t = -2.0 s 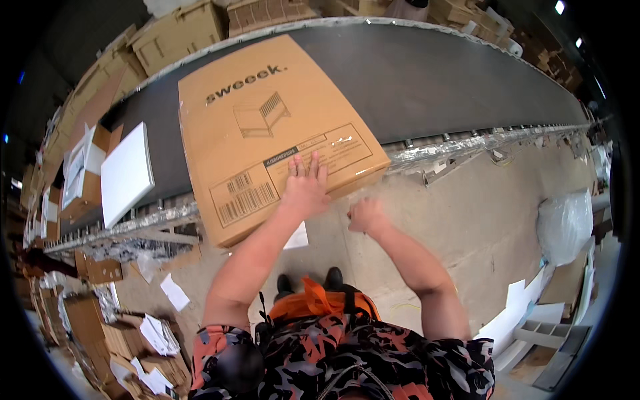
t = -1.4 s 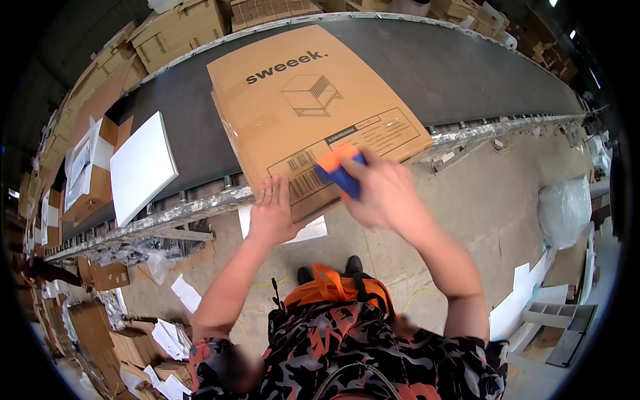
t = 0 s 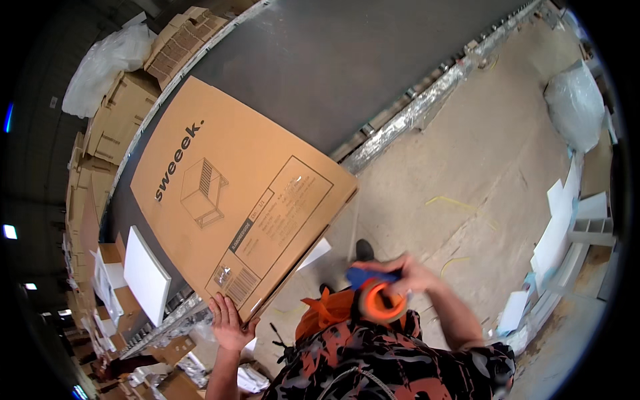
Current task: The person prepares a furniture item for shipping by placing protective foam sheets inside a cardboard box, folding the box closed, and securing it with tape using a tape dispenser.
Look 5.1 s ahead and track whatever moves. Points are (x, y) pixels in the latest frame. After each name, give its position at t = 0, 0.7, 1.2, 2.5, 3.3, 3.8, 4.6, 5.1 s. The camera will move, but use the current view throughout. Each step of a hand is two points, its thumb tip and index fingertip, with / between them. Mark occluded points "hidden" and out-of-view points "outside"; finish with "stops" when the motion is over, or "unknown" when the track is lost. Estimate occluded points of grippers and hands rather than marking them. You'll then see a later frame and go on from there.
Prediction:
sweeek printed cardboard box: (228, 195) (234, 206) (222, 223) (242, 236) (258, 215) (260, 169) (309, 121) (300, 115)
orange and blue tape dispenser: (378, 293) (303, 289) (252, 339) (244, 308) (246, 312) (392, 290) (377, 134) (368, 232)
left hand: (257, 321)/(227, 299) (342, 214)/(344, 201) (271, 299)/(280, 282) (255, 303)/(266, 294) (266, 296)/(269, 282) (366, 176)/(384, 150) (396, 181)/(373, 118) (397, 168)/(376, 149)
right hand: (393, 281)/(374, 260) (313, 298)/(316, 271) (253, 346)/(256, 327) (245, 317)/(245, 298) (250, 322)/(241, 306) (391, 299)/(409, 281) (390, 131)/(365, 120) (390, 235)/(373, 228)

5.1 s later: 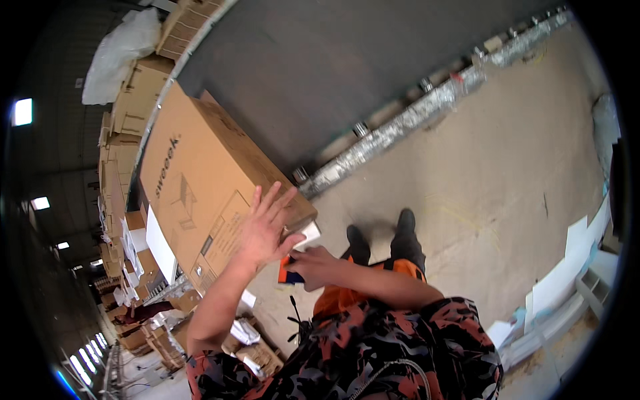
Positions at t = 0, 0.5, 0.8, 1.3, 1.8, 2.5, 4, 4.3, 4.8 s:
sweeek printed cardboard box: (208, 190) (219, 191) (217, 167) (186, 158) (251, 128) (249, 136) (272, 150) (255, 152) (239, 154)
orange and blue tape dispenser: (291, 270) (408, 253) (431, 212) (270, 150) (251, 114) stops
left hand: (305, 236)/(294, 209) (203, 281)/(216, 272) (268, 266)/(267, 253) (204, 226)/(206, 209) (170, 91)/(172, 92) (173, 149)/(182, 153) (283, 228)/(254, 198) (282, 225)/(254, 196) (314, 207)/(304, 167)
right hand: (306, 280)/(292, 270) (424, 264)/(411, 241) (440, 230)/(432, 200) (264, 167)/(267, 123) (310, 246)/(355, 246) (326, 104)/(363, 92) (414, 208)/(427, 203) (373, 175)/(363, 169) (327, 134)/(317, 97)

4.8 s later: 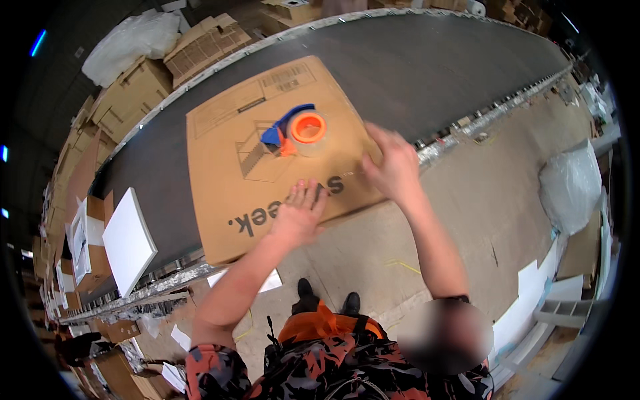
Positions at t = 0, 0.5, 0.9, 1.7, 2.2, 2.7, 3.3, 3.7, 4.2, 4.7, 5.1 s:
sweeek printed cardboard box: (275, 160) (280, 157) (280, 157) (286, 160) (289, 156) (280, 154) (284, 155) (300, 148) (321, 141) (353, 128) (304, 156)
orange and blue tape dispenser: (298, 131) (391, 131) (361, 150) (383, 216) (352, 291) (319, 273) (295, 251) (341, 269) (435, 186) (347, 245) (301, 257)
left hand: (318, 228)/(320, 189) (331, 224)/(335, 187) (329, 220)/(334, 183) (329, 222)/(335, 183) (329, 220)/(333, 177) (253, 253)/(239, 217) (266, 253)/(250, 221) (254, 255)/(239, 216) (389, 203)/(386, 165) (420, 214)/(433, 209) (405, 201)/(407, 193)
right hand: (369, 154)/(368, 127) (399, 136)/(396, 101) (371, 148)/(364, 118) (377, 238)/(382, 225) (352, 299)/(355, 279) (319, 283)/(325, 251) (278, 280)/(284, 266) (343, 276)/(344, 262) (449, 184)/(434, 174) (358, 245)/(372, 220) (306, 261)/(327, 240)

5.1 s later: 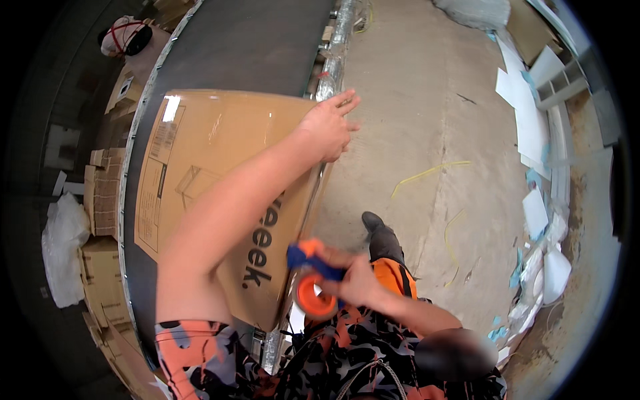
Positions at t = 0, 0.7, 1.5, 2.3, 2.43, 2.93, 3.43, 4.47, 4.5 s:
sweeek printed cardboard box: (232, 205) (228, 195) (239, 191) (241, 181) (242, 176) (239, 160) (249, 120) (254, 69) (254, 65)
orange and blue tape dispenser: (314, 279) (255, 316) (258, 311) (259, 297) (238, 293) (396, 233) (378, 113) (352, 74) (352, 85)
left hand: (345, 148)/(340, 138) (287, 301)/(285, 282) (279, 301)/(286, 259) (280, 288)/(289, 251) (282, 287)/(294, 254) (328, 253)/(333, 207) (316, 73)/(307, 85) (326, 59)/(314, 55) (327, 56)/(315, 51)
right hand: (320, 282)/(318, 248) (253, 315)/(257, 298) (259, 311)/(261, 291) (258, 292)/(263, 278) (238, 297)/(240, 283) (396, 235)/(397, 213) (383, 111)/(366, 98) (360, 69)/(336, 67) (355, 68)/(331, 67)

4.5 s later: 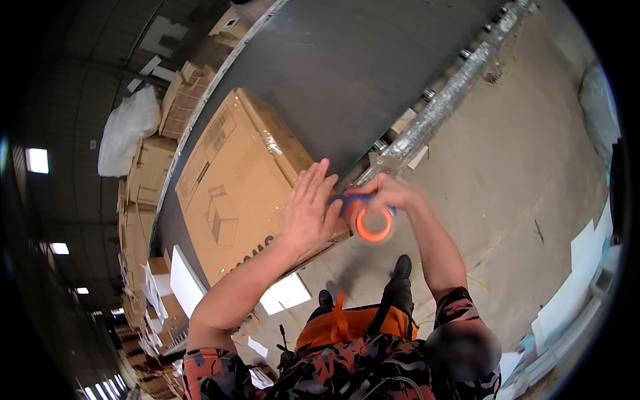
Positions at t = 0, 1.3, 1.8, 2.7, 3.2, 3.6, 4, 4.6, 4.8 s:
sweeek printed cardboard box: (248, 188) (224, 206) (214, 180) (193, 209) stops
orange and blue tape dispenser: (367, 216) (376, 172) (335, 104) (234, 336) (217, 308) (209, 324) (189, 342) (191, 363) (199, 377)
white foam sheet: (190, 301) (190, 301) (190, 301) (190, 301) (193, 292) (174, 297) (149, 314) (155, 314) (146, 291)
left hand: (333, 199)/(328, 179) (265, 261)/(252, 255) (242, 208)/(229, 205) (234, 341)/(234, 335) (217, 314)/(221, 312) (209, 329)/(206, 321) (186, 344)/(183, 332) (187, 363)/(186, 359) (195, 370)/(194, 370)
right hand: (383, 198)/(365, 176) (382, 189)/(376, 161) (335, 109)/(344, 91) (228, 282)/(227, 263) (231, 277)/(235, 264) (230, 292)/(237, 276) (191, 323)/(192, 302) (167, 313)/(166, 304) (164, 293)/(164, 282)

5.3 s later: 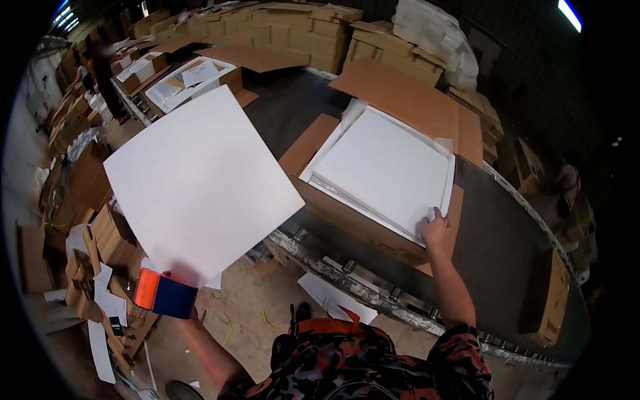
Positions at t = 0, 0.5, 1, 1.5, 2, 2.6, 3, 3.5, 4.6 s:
orange and blue tape dispenser: (166, 294) (167, 306) (186, 314) (197, 364) (211, 251) (234, 266) (297, 276) (485, 281) (502, 293)
white foam sheet: (385, 170) (383, 170) (407, 183) stops
white foam sheet: (203, 185) (219, 194) (267, 208) (194, 44) (309, 116) (309, 116) (309, 116) (309, 116) (314, 128)
left hand: (172, 288)/(164, 274) (170, 297)/(169, 283) (177, 309)/(174, 292) (198, 364)/(196, 349) (213, 260)/(212, 254) (234, 275)/(236, 266) (285, 284)/(286, 274) (317, 301)/(311, 286) (296, 155)/(269, 146)
right hand: (425, 220)/(435, 209) (394, 225)/(391, 212) (340, 259)/(341, 236) (198, 137)/(215, 123) (333, 257)/(332, 240) (349, 256)/(352, 238) (300, 297)/(316, 256) (491, 287)/(492, 284) (440, 394)/(445, 393)

